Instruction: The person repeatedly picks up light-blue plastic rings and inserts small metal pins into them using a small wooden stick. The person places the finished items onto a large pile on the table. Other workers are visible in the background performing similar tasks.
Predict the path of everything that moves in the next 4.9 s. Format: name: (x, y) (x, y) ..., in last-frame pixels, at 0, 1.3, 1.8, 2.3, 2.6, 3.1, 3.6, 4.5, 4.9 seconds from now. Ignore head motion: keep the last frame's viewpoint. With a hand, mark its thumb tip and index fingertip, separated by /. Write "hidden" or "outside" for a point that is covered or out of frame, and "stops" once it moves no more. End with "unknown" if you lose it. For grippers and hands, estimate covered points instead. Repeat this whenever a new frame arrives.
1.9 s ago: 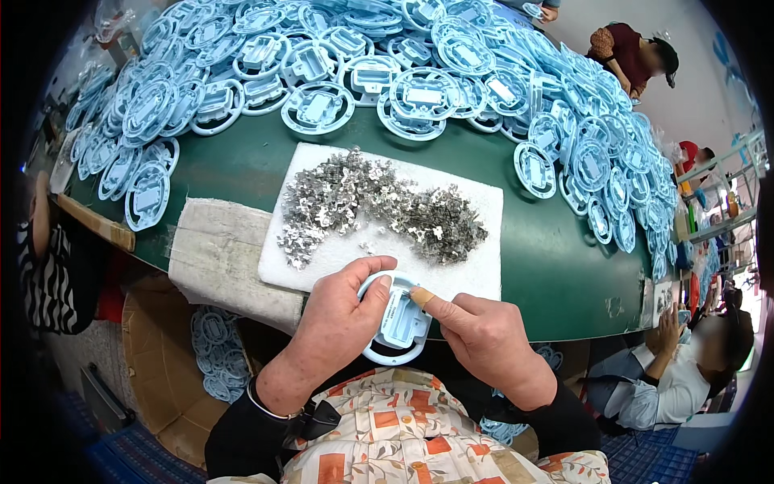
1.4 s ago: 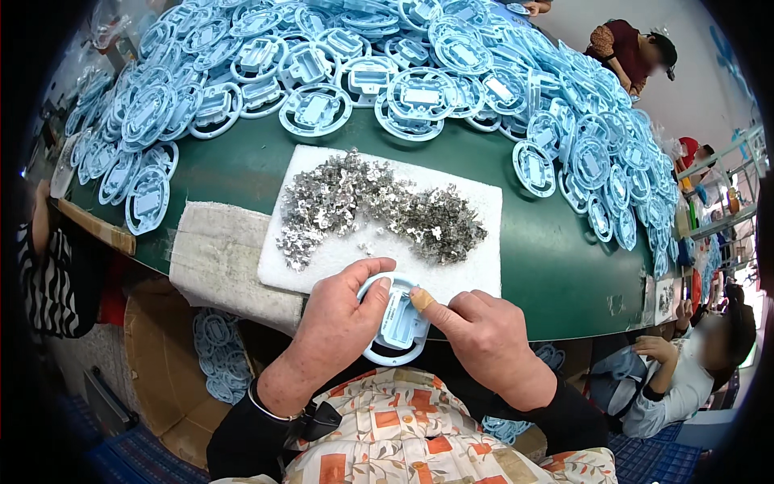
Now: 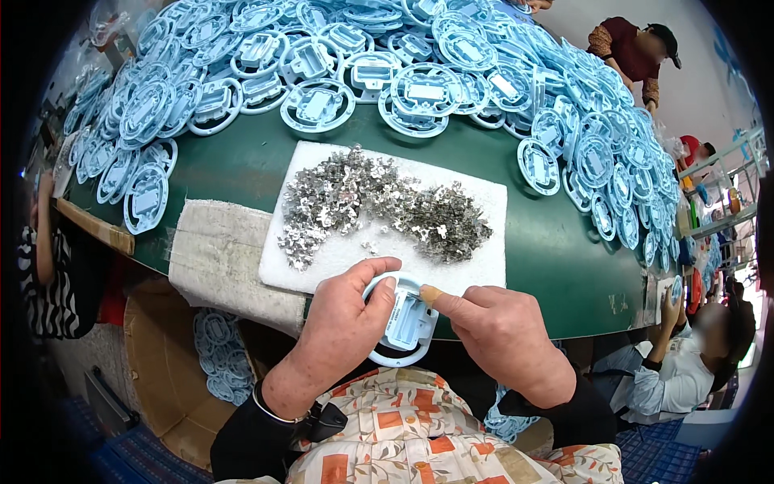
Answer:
light-blue plastic ring: (399, 319) (432, 342) (378, 329) (442, 321) (435, 363) (397, 350) (396, 351) (408, 341) (410, 310)
thin stick tool: hidden (456, 305) hidden hidden hidden (439, 264) (449, 290) (461, 277) (481, 278)
small metal clip: hidden hidden hidden hidden hidden hidden (430, 276) (429, 288) (449, 287)
left hand: (388, 284)/(395, 272) (415, 326)/(435, 286) (381, 330)/(409, 280) (405, 311)/(413, 271) (438, 349)/(441, 325) (399, 324)/(405, 304) (399, 323)/(405, 309) (427, 300)/(422, 300) (415, 300)/(411, 257)
right hand: (458, 322)/(431, 296) (460, 317)/(449, 299) (421, 347)/(410, 313) (464, 364)/(463, 333) (467, 360)/(457, 342) (450, 273)/(447, 261) (456, 293)/(454, 281) (440, 292)/(439, 287) (459, 295)/(460, 289)

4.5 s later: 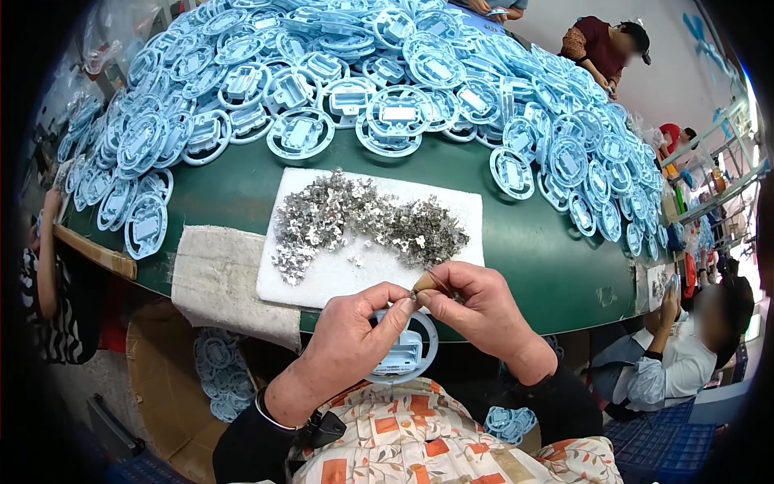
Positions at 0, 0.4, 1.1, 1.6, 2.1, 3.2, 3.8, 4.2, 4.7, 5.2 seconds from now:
light-blue plastic ring: (397, 345) (396, 316) (395, 315) (394, 315) (397, 316) (394, 353) (378, 346) (393, 361) (354, 368) (355, 365)
thin stick tool: (440, 282) (459, 281) (435, 298) (430, 306) (453, 296) (436, 294) (435, 297) (431, 274) (307, 267) (348, 267)
small metal clip: (412, 295) (432, 292) (417, 292) hidden hidden hidden hidden hidden hidden hidden
left hand: (410, 305)/(407, 306) (399, 306)/(394, 267) (396, 304)/(386, 271) (397, 303)/(385, 271) (391, 306)/(385, 271) (383, 314)/(409, 313) (381, 320)/(412, 317) (378, 345)/(387, 303) (346, 364)/(357, 325) (351, 361)/(362, 326)
right hand: (422, 297)/(422, 293) (441, 298)/(441, 293) (424, 302)/(430, 296) (427, 311)/(431, 302) (430, 306)/(432, 294) (414, 320)/(411, 304) (408, 323)/(416, 309) (415, 284)/(412, 267) (322, 277)/(310, 260) (358, 279)/(351, 267)

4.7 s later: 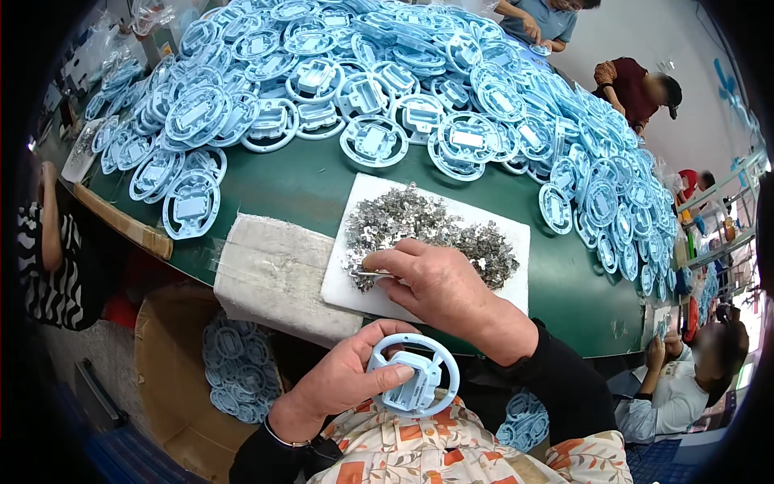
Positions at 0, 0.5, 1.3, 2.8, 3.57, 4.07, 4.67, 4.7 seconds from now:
light-blue plastic ring: (414, 375) (412, 373) (413, 376) (435, 336) stops
thin stick tool: (375, 273) (413, 278) (450, 274) (446, 326) hidden hidden (461, 317) (485, 317)
small metal clip: hidden (396, 284) (425, 287) hidden hidden hidden hidden hidden
left hand: (411, 371)/(416, 334) (413, 369)/(419, 336) (405, 329)/(425, 329) (427, 300)/(428, 293) (427, 300)/(427, 294) (427, 301)/(429, 293) stops
right hand: (389, 285)/(378, 268) (422, 291)/(417, 278) (432, 287)/(431, 284) (456, 328)/(460, 316) (479, 339)/(462, 316) (481, 344)/(467, 323) (484, 331)/(482, 312) (485, 330)/(485, 305)

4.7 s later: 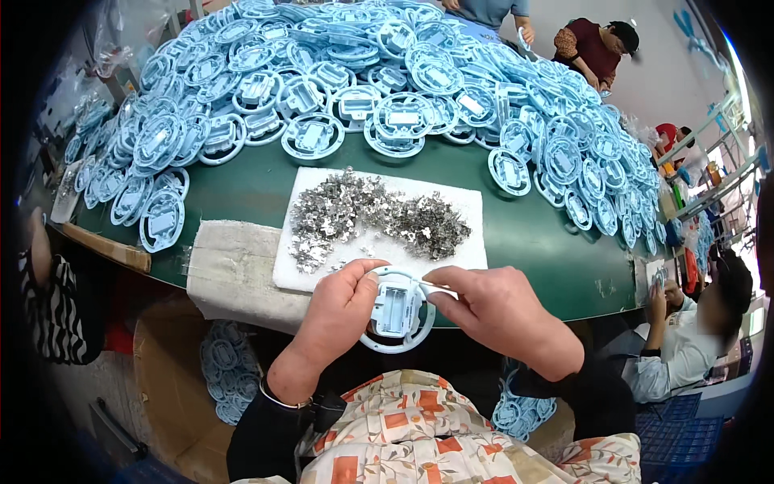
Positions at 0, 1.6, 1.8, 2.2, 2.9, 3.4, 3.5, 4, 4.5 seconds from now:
light-blue plastic ring: (395, 311) (347, 329) (259, 350) (199, 371) hidden hidden hidden hidden hidden
light-blue plastic ring: (313, 137) (313, 137) (313, 137) (313, 137) (311, 135) (319, 147) (349, 182) (440, 309) (410, 344)
thin stick tool: (435, 287) (477, 274) (494, 282) (509, 275) hidden hidden hidden (478, 284) (403, 257)
left hand: (375, 276)/(386, 271) (319, 296)/(395, 296) (228, 331)/(305, 308) (188, 366)/(201, 350) (333, 152)/(318, 141) (298, 135)/(308, 135) (319, 167)/(334, 165) (415, 297)/(426, 285) (404, 318)/(415, 312)
right hand: (437, 300)/(434, 274) (446, 297)/(449, 305) (477, 295)/(477, 306) (490, 289)/(489, 299) (484, 300)/(485, 308) (490, 296)/(484, 306) (491, 292)/(482, 301) (477, 294)/(465, 289) (409, 268)/(402, 253)

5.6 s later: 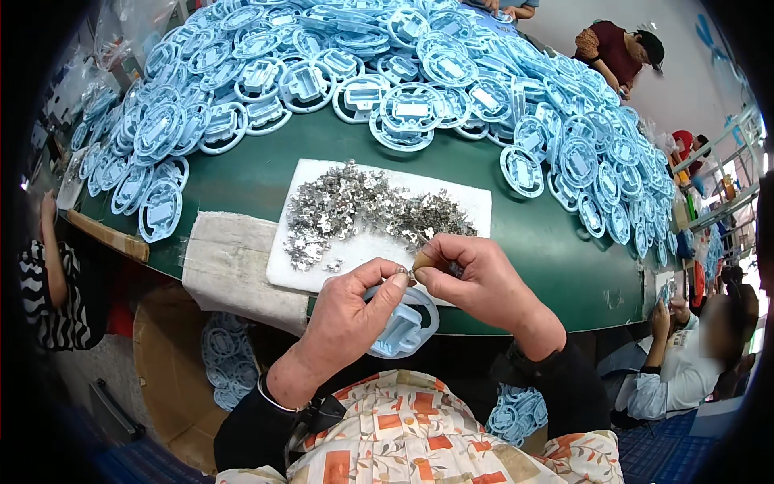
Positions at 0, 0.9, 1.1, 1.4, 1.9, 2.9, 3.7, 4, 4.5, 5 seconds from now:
light-blue plastic ring: (399, 322) (395, 312) (395, 312) (395, 312) (393, 314) (432, 335) (392, 316) (419, 309) (396, 345) (361, 355)
thin stick tool: (438, 264) (422, 292) (415, 290) hidden hidden (458, 283) (411, 348) (422, 324) (440, 281) (345, 256)
left hand: (402, 281)/(405, 282) (392, 279)/(397, 270) (400, 290)/(400, 271) (387, 280)/(397, 267) (385, 280)/(396, 270) (410, 316)/(429, 284) (390, 291)/(425, 278) (398, 287)/(426, 272) (389, 327)/(400, 316) (359, 331)/(371, 325)
right hand: (422, 277)/(423, 275) (427, 299)/(430, 291) (424, 298)/(425, 289) (441, 306)/(424, 279) (446, 314)/(413, 291) (456, 301)/(443, 296) (419, 344)/(405, 311) (426, 361)/(432, 330) (428, 301)/(424, 291) (355, 270)/(357, 258)

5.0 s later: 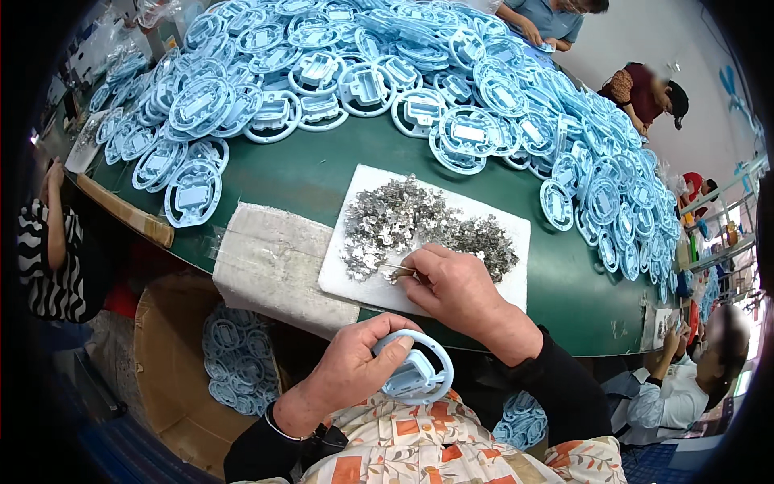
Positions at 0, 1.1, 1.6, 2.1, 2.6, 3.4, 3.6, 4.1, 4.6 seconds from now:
light-blue plastic ring: (411, 367) (433, 343) (431, 326) (431, 328) (433, 328) (433, 327) (432, 327) (430, 324) (470, 353)
thin stick tool: (398, 267) (456, 266) (454, 293) (435, 309) hidden hidden hidden (475, 307) (494, 301)
small metal clip: (393, 277) (439, 299) (459, 310) hidden hidden hidden hidden hidden hidden
left hand: (409, 343)/(417, 337) (429, 300)/(429, 292) (420, 290)/(427, 277) (422, 291)/(428, 277) (421, 289)/(428, 277) (431, 301)/(428, 280) (432, 300)/(428, 280) (426, 298)/(428, 279) (451, 335)/(470, 298)
right hand: (407, 282)/(409, 271) (448, 299)/(449, 301) (466, 312)/(471, 309) (455, 316)/(458, 305) (473, 327)/(462, 301) (479, 331)/(463, 309) (480, 332)/(463, 310) (480, 319)/(478, 303) (499, 318)/(486, 332)

